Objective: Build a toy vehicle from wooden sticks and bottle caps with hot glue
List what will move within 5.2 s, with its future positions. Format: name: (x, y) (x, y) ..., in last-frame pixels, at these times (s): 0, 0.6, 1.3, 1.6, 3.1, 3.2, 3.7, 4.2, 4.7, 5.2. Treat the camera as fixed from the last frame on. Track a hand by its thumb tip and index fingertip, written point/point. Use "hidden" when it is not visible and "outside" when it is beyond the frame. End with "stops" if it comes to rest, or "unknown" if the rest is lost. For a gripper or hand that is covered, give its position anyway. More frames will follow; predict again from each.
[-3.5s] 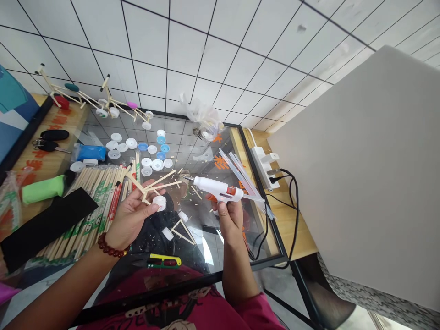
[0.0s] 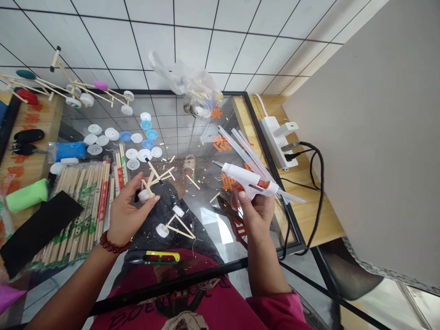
white hot glue gun: (250, 181) (240, 174) stops
wooden stick bike frame with one bottle cap wheel: (151, 181) (152, 178) (153, 178) (153, 178) (121, 182) (121, 183) (142, 189) (145, 185) (148, 181) (148, 182)
short wooden stick: (192, 182) (192, 182) (192, 182) (192, 182) (188, 177) (188, 177) (184, 174) (191, 180) stops
left hand: (157, 195)/(143, 173) (159, 194)/(145, 171) (159, 193)/(144, 171) (159, 194)/(145, 170) (124, 192)/(129, 180) (124, 192)/(129, 181) (149, 205)/(141, 179) (150, 200)/(141, 177) (152, 197)/(141, 172) (152, 198)/(140, 173)
right hand: (238, 192)/(246, 182) (233, 185)/(241, 175) (234, 183)/(242, 174) (230, 188)/(240, 177) (190, 180)/(187, 176) (192, 180)/(188, 175) (183, 193)/(179, 171) (192, 185)/(186, 175) stops

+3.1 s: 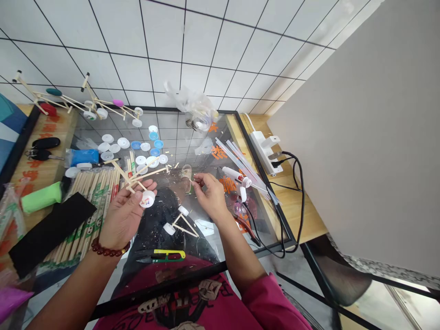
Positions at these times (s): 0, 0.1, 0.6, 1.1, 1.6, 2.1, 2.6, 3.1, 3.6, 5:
wooden stick bike frame with one bottle cap wheel: (138, 182) (138, 182) (153, 189) (155, 187) (157, 184) stops
short wooden stick: (191, 181) (191, 181) (188, 178) (194, 184) (194, 184) (193, 182) (194, 184) (178, 186) (172, 187) (173, 186)
left hand: (142, 189)/(143, 181) (142, 189)/(143, 181) (161, 202)/(152, 181) (159, 200)/(151, 180) (160, 198)/(151, 176) stops
right hand: (194, 183)/(191, 180) (196, 182)/(193, 179) (188, 194)/(185, 174) (195, 187)/(190, 179) (195, 187)/(190, 179) (194, 187)/(190, 179) (195, 187)/(190, 179) (178, 186)/(178, 187) (173, 188)/(177, 190) (178, 185)/(178, 190)

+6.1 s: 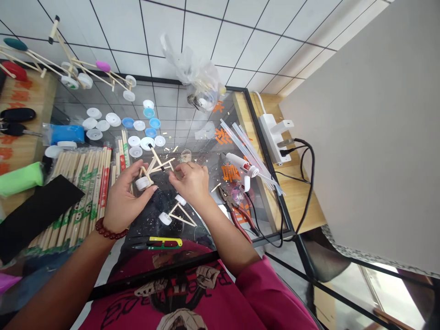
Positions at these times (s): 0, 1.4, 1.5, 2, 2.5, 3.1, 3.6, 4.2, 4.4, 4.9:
short wooden stick: (173, 170) (171, 169) (170, 169) (181, 167) (179, 170) (182, 170) (172, 170) stops
right hand: (172, 172)/(176, 173) (170, 172)/(172, 175) (172, 172)/(172, 175) (180, 168)/(179, 170) (179, 173)/(178, 172) (182, 173)/(181, 173) (172, 173)/(174, 169) stops

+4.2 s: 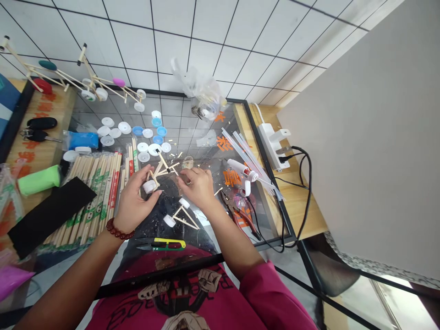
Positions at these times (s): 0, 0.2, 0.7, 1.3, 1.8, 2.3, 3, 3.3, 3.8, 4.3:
short wooden stick: (176, 173) (176, 173) (176, 173) (186, 174) (177, 175) hidden hidden hidden (195, 180) (195, 180)
left hand: (160, 189)/(151, 165) (160, 189)/(152, 165) (160, 189)/(150, 165) (160, 188)/(149, 164) (160, 189)/(148, 163) (160, 188)/(147, 163) (160, 189)/(148, 164) (161, 188)/(145, 162) (124, 171)/(100, 151) (120, 165)/(96, 147)
right hand: (178, 177)/(179, 175) (178, 177)/(178, 176) (178, 177)/(179, 175) (188, 177)/(186, 177) (179, 178)/(179, 175) (186, 180)/(182, 176) (181, 183)/(177, 176) (189, 177)/(184, 170) (214, 199)/(209, 192) (201, 201)/(198, 195)

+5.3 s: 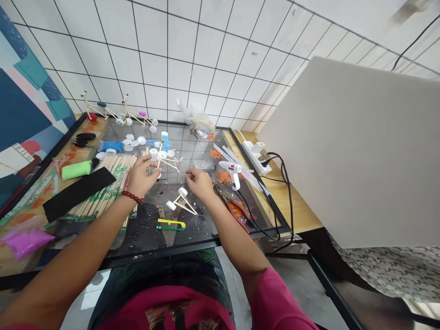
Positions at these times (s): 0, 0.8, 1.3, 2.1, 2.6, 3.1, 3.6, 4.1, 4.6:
short wooden stick: (186, 172) (181, 173) stops
left hand: (159, 169)/(158, 168) (166, 176)/(162, 174) (166, 176)/(162, 175) (165, 178)/(163, 177) stops
right hand: (188, 177)/(184, 174) (180, 176)/(182, 173) stops

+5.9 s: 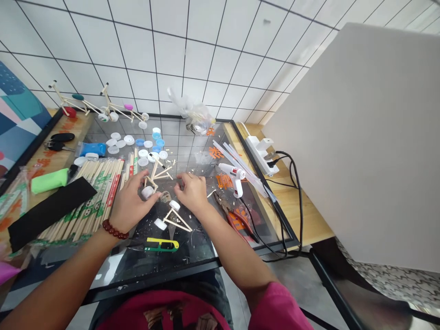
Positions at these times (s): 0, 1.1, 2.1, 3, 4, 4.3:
wooden stick bike frame with one bottle cap wheel: (155, 177) (151, 176) (144, 174) (144, 174) (150, 177) (150, 177)
short wooden stick: hidden hidden hidden (191, 178) (182, 180) (180, 178)
right hand: (179, 184)/(176, 179) (174, 189)/(167, 181) (179, 182)/(174, 178) (187, 189)/(187, 191) (182, 184)/(178, 183) (181, 182)/(178, 179)

